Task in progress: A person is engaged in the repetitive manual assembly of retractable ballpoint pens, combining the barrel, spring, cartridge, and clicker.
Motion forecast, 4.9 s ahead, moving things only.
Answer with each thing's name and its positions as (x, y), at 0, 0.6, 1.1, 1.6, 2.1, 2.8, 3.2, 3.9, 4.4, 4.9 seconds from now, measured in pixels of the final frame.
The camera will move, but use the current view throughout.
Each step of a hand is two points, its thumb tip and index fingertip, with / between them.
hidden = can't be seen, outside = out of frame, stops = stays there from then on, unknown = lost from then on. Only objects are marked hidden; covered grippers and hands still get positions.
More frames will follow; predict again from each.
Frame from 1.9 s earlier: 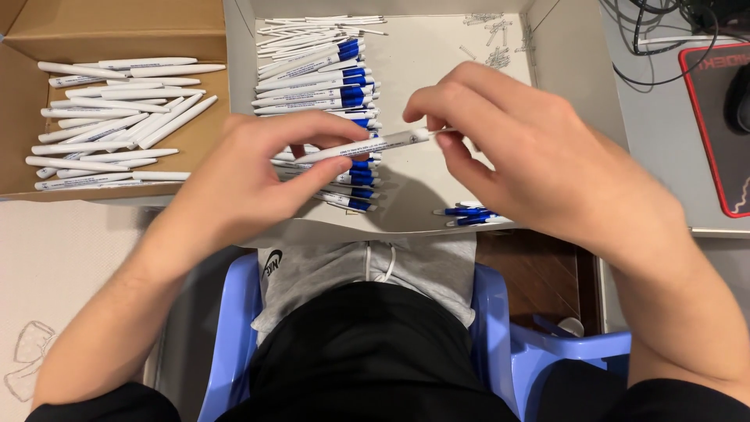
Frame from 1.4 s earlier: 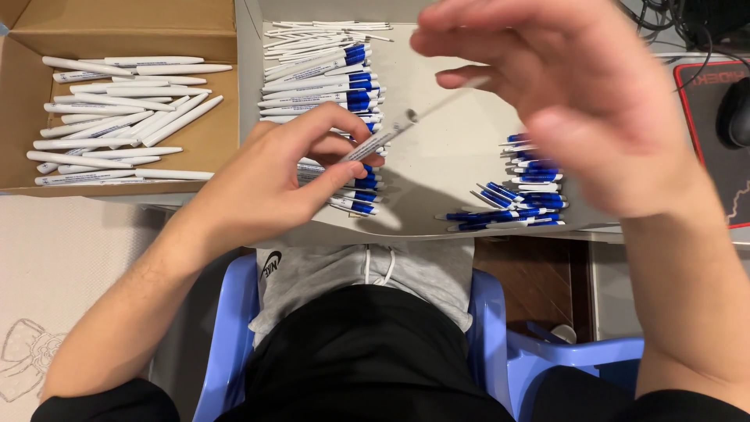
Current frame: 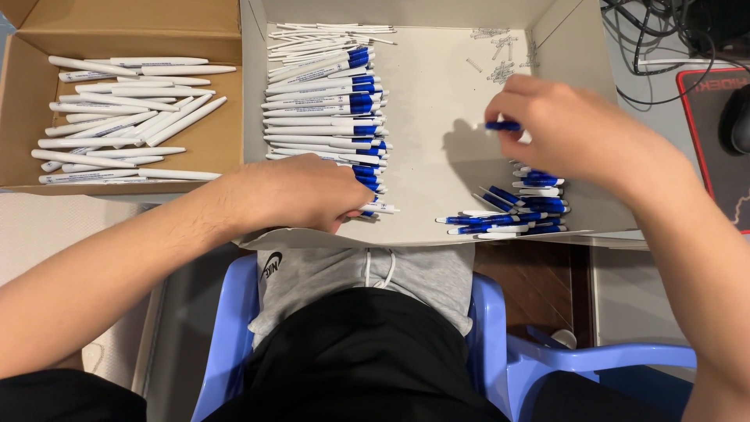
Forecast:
white pen barrel: (366, 207) (361, 215) (353, 220) (352, 225) (351, 223) (354, 232) (357, 230) (375, 90) (375, 89) (377, 114)
blue pen clicker with white clip: (504, 125) (457, 186) (459, 188) (460, 187) (454, 209) (442, 213) (449, 205) (419, 181) (419, 173) (423, 169)
left hand: (324, 212)/(328, 210) (308, 209)/(317, 218) (297, 210)/(305, 227) (304, 216)/(309, 235) (300, 217)/(308, 223) (322, 228)/(309, 226) (315, 228)/(312, 230) (407, 164)/(359, 114) (425, 154)/(367, 128) (417, 157)/(403, 152)
right hand: (511, 136)/(497, 130) (461, 197)/(451, 190) (463, 198)/(451, 191) (465, 196)/(452, 190) (461, 222)/(449, 217) (448, 225)/(439, 217) (456, 218)/(445, 206) (416, 199)/(418, 185) (411, 193)/(416, 168) (413, 190)/(419, 168)

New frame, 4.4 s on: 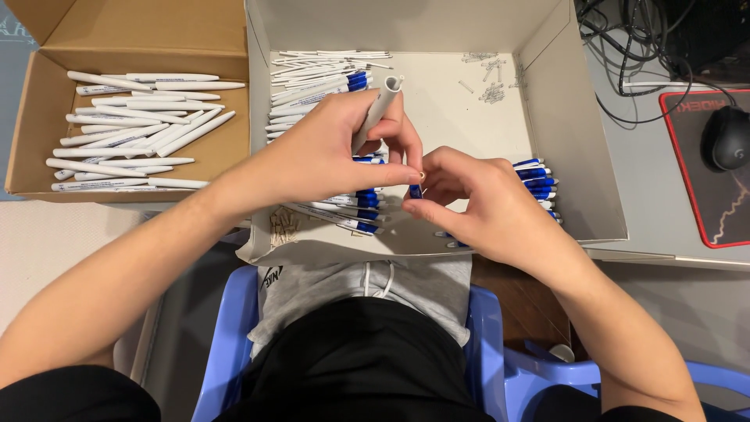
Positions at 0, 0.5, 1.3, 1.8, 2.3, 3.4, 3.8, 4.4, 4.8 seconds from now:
white pen barrel: (375, 114) (377, 135) (382, 170) (377, 148) (388, 207) (389, 165) (394, 176) (405, 185) (400, 180)
blue pen clicker with white clip: (416, 190) (419, 186) (422, 175) (418, 167) (432, 156) (452, 161) (444, 170) (429, 185) (432, 180)
left hand: (420, 173)/(367, 149) (414, 175)/(400, 170) (403, 189)/(409, 169) (394, 183)/(371, 162) (421, 255)/(381, 209) (388, 173)/(392, 162) (391, 182)/(397, 170) (408, 199)/(413, 179) (404, 183)/(408, 174)
right hand: (408, 209)/(413, 185) (410, 206)/(416, 185) (408, 196)/(424, 178) (401, 186)/(423, 169) (427, 173)/(431, 157) (451, 169)/(448, 159) (444, 175)/(437, 168) (442, 180)/(430, 190) (428, 195)/(420, 164)

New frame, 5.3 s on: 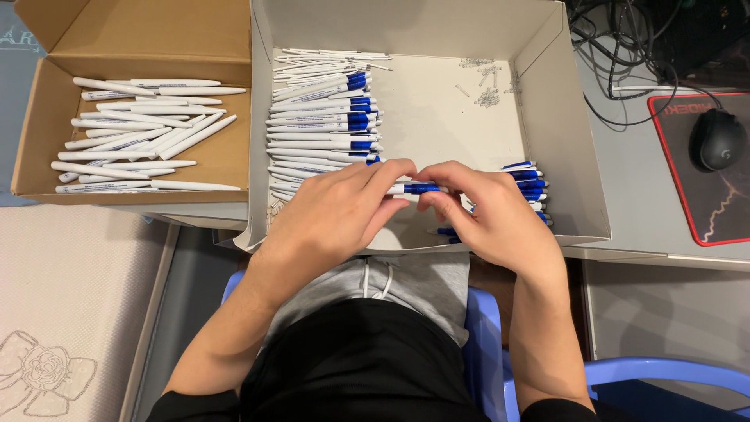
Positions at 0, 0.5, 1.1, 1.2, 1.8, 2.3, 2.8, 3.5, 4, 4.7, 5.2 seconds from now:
white pen barrel: (394, 189) (391, 184) (397, 192) (397, 190) (397, 187) (393, 191) (392, 192) (396, 194) (394, 190) (393, 179) (389, 157)
blue pen clicker with white clip: (423, 188) (422, 183) (417, 190) (417, 190) (416, 186) (416, 188) (422, 185) (420, 195) (426, 185) (437, 176) (423, 162)
left hand: (402, 206)/(405, 174) (398, 191)/(389, 184) (402, 206)/(406, 187) (402, 201)/(405, 187) (398, 197)/(406, 181) (402, 207)/(409, 175) (400, 207)/(406, 177) (403, 205)/(403, 187) (401, 206)/(404, 181) (386, 187)/(397, 179) (371, 162)/(383, 154)
right hand: (428, 195)/(420, 184) (422, 201)/(417, 168) (431, 181)/(437, 218) (428, 180)/(441, 224) (431, 178)/(435, 214) (431, 185)/(435, 211) (429, 188)/(424, 193) (427, 183)/(442, 224) (427, 194)/(424, 194) (436, 179)/(428, 175) (430, 145)/(438, 179)

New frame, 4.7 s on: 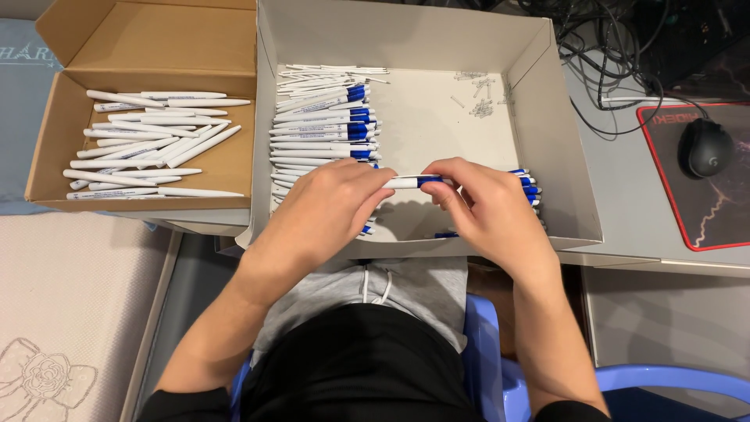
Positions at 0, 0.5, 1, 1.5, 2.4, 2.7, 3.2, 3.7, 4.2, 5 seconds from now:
white pen barrel: (390, 183) (386, 162) (351, 134) (314, 105) stops
blue pen clicker with white clip: (431, 179) (420, 169) (357, 100) stops
thin white ink cartridge: hidden hidden hidden hidden hidden hidden (380, 63) (392, 178) (388, 183) (399, 194)
small metal spring: hidden hidden hidden hidden hidden hidden (523, 87) (429, 173) (425, 177) hidden
left hand: (383, 191)/(394, 184) (369, 167)/(380, 160) (340, 135)/(332, 122) (309, 99)/(305, 92) (305, 80)/(311, 87) (305, 82)/(312, 84) (346, 68)/(355, 72) (357, 184)/(359, 188) (356, 189)/(359, 186) (373, 198)/(381, 197)
right hand: (431, 183)/(423, 180) (425, 151)/(433, 184) (470, 129)/(470, 153) (497, 131)/(491, 139) (477, 103)/(480, 104) (513, 79)/(505, 74) (556, 62)/(540, 87) (438, 179)/(434, 182) (437, 181)/(433, 182) (428, 193)/(421, 199)

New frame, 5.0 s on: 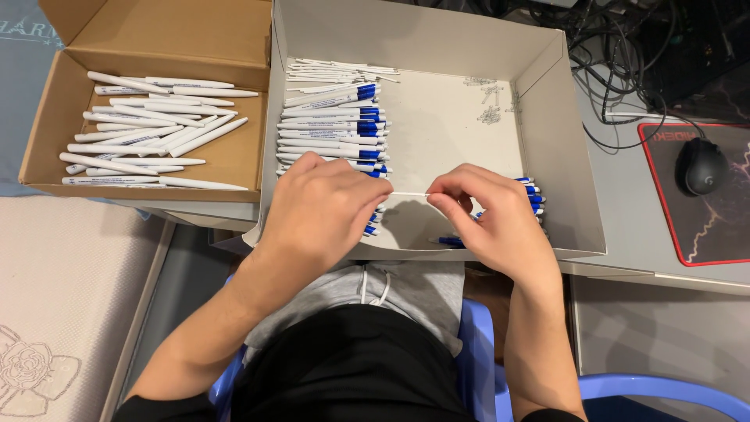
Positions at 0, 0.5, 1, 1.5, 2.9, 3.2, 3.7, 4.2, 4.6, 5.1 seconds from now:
thin white ink cartridge: (407, 193) (425, 187) (441, 186) (500, 159) (446, 180) (459, 176) hidden hidden hidden hidden
white pen barrel: (210, 137) (210, 137) (210, 137) (210, 137) (371, 178) (382, 180) (393, 183) (359, 163) (334, 166) (333, 165)
left hand: (380, 196)/(389, 195) (391, 187)/(405, 193) (409, 200)/(418, 194) (208, 107)/(207, 105) (349, 186)/(344, 184) (361, 191)/(367, 179) (367, 196)/(395, 183) (350, 188)/(357, 182) (327, 192)/(332, 196) (324, 193)/(333, 193)
right hand: (435, 194)/(429, 199) (449, 178)/(443, 207) (463, 183)/(447, 180) (505, 147)/(486, 151) (459, 184)/(454, 184) (460, 175)/(441, 160) (450, 193)/(402, 148) (486, 151)/(469, 151) (521, 184)/(503, 185) (518, 192)/(511, 193)

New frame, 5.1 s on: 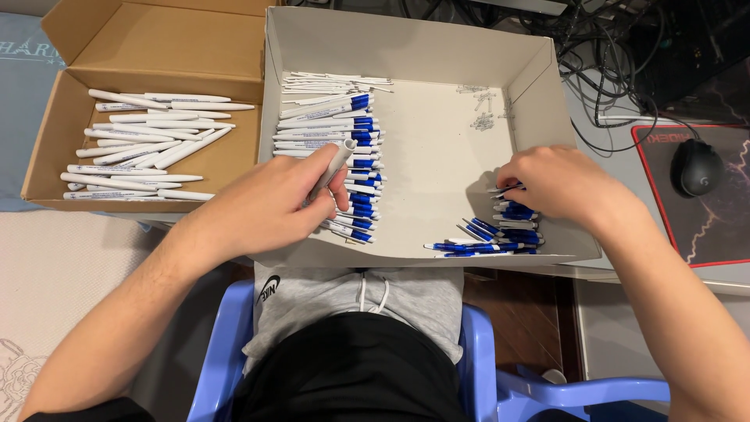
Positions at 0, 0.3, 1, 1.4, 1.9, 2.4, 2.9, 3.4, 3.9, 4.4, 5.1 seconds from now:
white pen barrel: (333, 169) (359, 192) (364, 234) (365, 188) (316, 235) (310, 259) (300, 233) (353, 212) (345, 193) (355, 204) (358, 195)
blue pen clicker with white clip: (510, 188) (504, 191) (507, 188) (477, 204) (437, 222) (396, 240) (355, 258) (419, 208) (419, 183) (409, 201) (412, 202)
left hand: (324, 194)/(332, 195) (326, 219)/(318, 218) (317, 229)/(320, 238) (346, 223)/(334, 212) (302, 265)/(300, 229) (300, 270)/(288, 249) (305, 243)/(299, 225) (370, 217)/(376, 205) (389, 190)/(373, 184) (386, 191)/(380, 189) (395, 198)/(395, 184)
right hand: (514, 192)/(507, 193) (511, 191)/(507, 192) (497, 189)/(499, 188) (470, 213)/(457, 204) (385, 263)/(376, 259) (368, 274)/(361, 277) (342, 264)/(330, 260) (390, 214)/(387, 204) (414, 194)/(398, 146) (411, 213)/(406, 167) (412, 220)/(412, 197)

